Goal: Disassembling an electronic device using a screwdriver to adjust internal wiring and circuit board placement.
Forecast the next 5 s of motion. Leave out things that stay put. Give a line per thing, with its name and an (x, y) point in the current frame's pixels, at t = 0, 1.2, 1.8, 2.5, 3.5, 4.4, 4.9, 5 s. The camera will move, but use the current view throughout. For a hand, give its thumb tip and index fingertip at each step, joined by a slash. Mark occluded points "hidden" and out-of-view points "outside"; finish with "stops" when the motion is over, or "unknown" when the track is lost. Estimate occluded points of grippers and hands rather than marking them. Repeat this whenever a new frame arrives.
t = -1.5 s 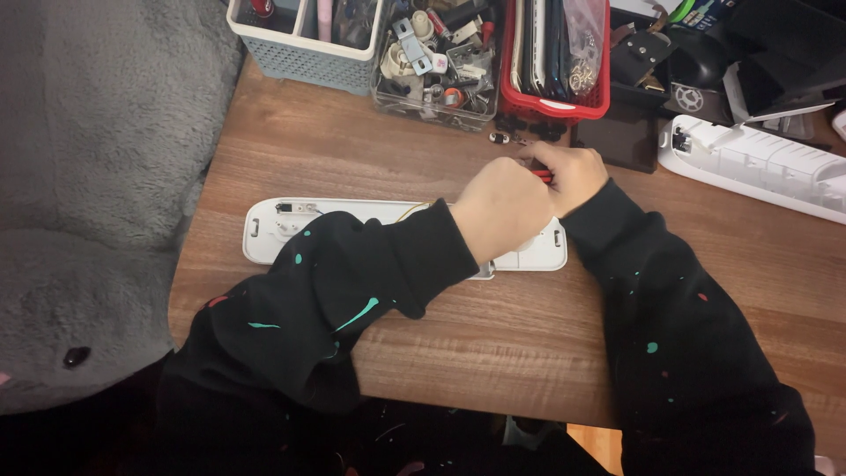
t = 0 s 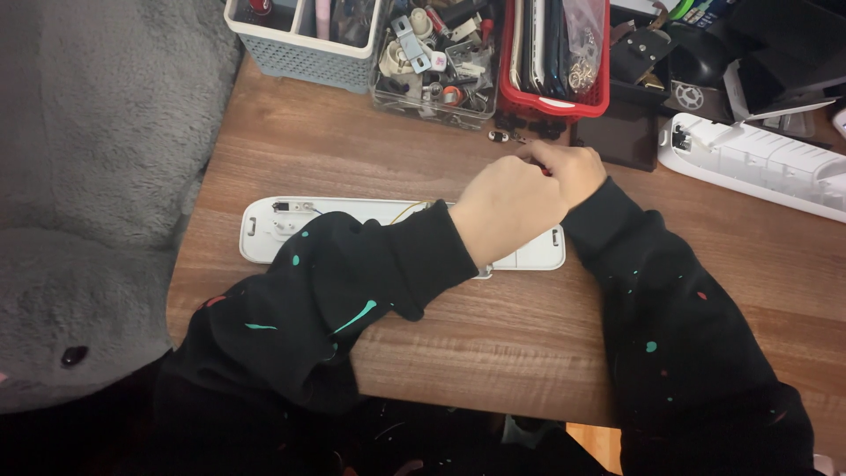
left hand: (536, 197)/(534, 195) (519, 212)/(526, 204) (525, 208)/(532, 208) (519, 210)/(527, 211) stops

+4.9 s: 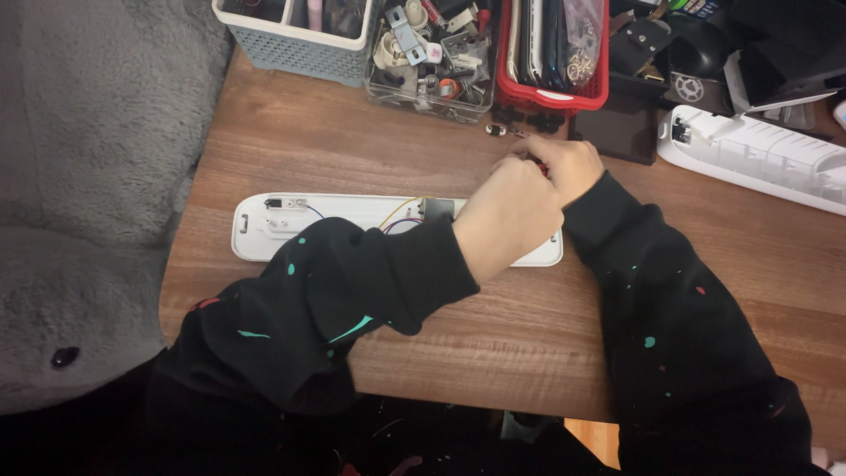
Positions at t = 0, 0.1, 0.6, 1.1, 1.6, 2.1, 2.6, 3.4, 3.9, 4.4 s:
left hand: (515, 205)/(521, 206) (516, 204)/(522, 205) (523, 204)/(524, 210) (521, 196)/(519, 205) (518, 201)/(518, 206) (524, 203)/(523, 207) (533, 193)/(534, 194) (518, 203)/(526, 203) (521, 200)/(526, 200) (512, 202)/(520, 208)

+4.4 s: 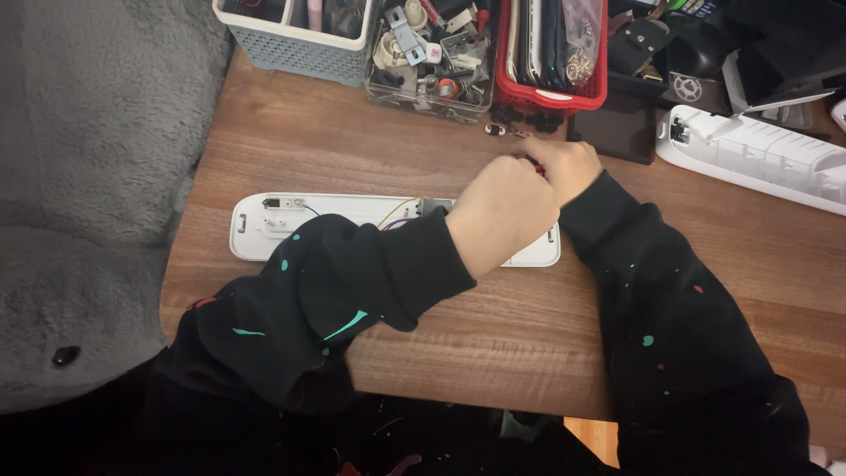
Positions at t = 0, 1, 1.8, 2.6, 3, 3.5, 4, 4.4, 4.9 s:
red-handled screwdriver: (539, 168) (539, 169) (539, 169) (536, 172) (535, 172) (543, 174) (544, 173) (554, 180) (552, 183)
left hand: (511, 202)/(519, 207) (517, 201)/(520, 210) (521, 203)/(521, 206) (515, 199)/(509, 207) (509, 197)/(505, 207) (509, 190)/(512, 203) (498, 158)/(502, 165) (513, 165)/(515, 170) (518, 159)/(517, 162)
right hand: (511, 162)/(513, 154) (508, 160)/(510, 155) (508, 160)/(510, 152) (500, 166)/(509, 152) (499, 168)/(512, 153) (507, 160)/(516, 159) (518, 165)/(542, 171) (530, 159)/(551, 178) (536, 168)/(548, 181)

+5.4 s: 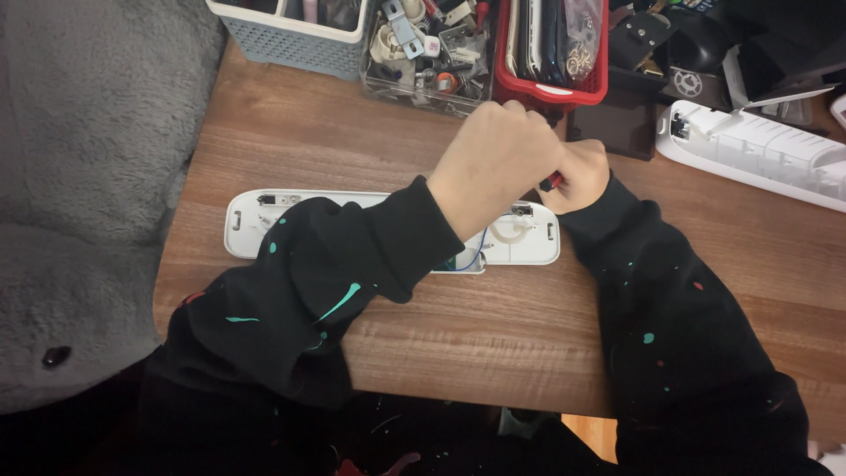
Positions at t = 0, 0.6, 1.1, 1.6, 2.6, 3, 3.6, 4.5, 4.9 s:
left hand: (524, 156)/(519, 156) (526, 157)/(517, 151) (519, 159)/(513, 164) (528, 188)/(521, 195) (531, 188)/(531, 192) (526, 192)/(528, 198) (534, 186)/(532, 197) (524, 191)/(526, 205) (528, 189)/(532, 199)
right hand: (537, 168)/(533, 166) (536, 174)/(530, 158) (535, 170)/(536, 164) (524, 173)/(522, 150) (525, 159)/(518, 143) (523, 150)/(517, 143) (525, 147)/(522, 144) stops

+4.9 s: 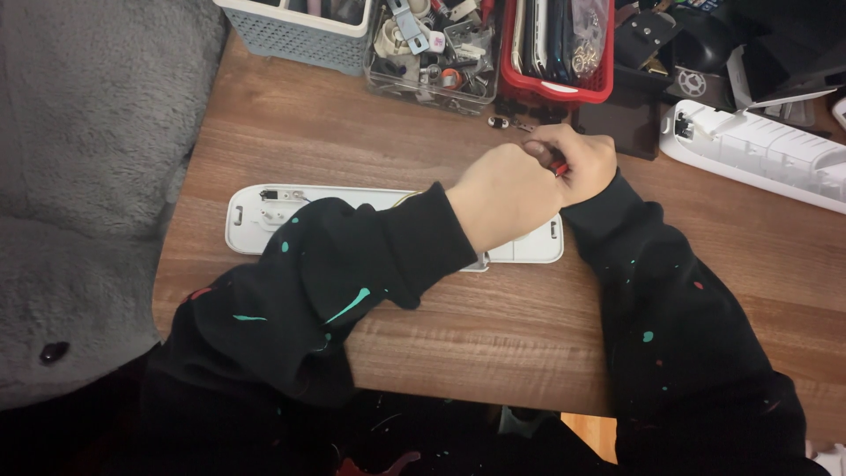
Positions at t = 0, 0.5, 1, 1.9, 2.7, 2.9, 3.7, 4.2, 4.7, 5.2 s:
red-handled screwdriver: (559, 169) (559, 169) (556, 169) (561, 166) (634, 154) (619, 172) (611, 170) (608, 169) (602, 177) (592, 160)
left hand: (530, 188)/(534, 198) (536, 191)/(536, 202) (533, 197)/(533, 203) (516, 136)/(511, 160) (513, 172)/(506, 173) stops
right hand: (529, 142)/(530, 142) (525, 140)/(528, 140) (524, 141)/(527, 143) (546, 152)/(543, 146) (716, 130)/(641, 154) (701, 152)/(625, 176) (690, 153)/(621, 171) (681, 154)/(615, 171) (652, 146)/(601, 198) (672, 139)/(590, 147)

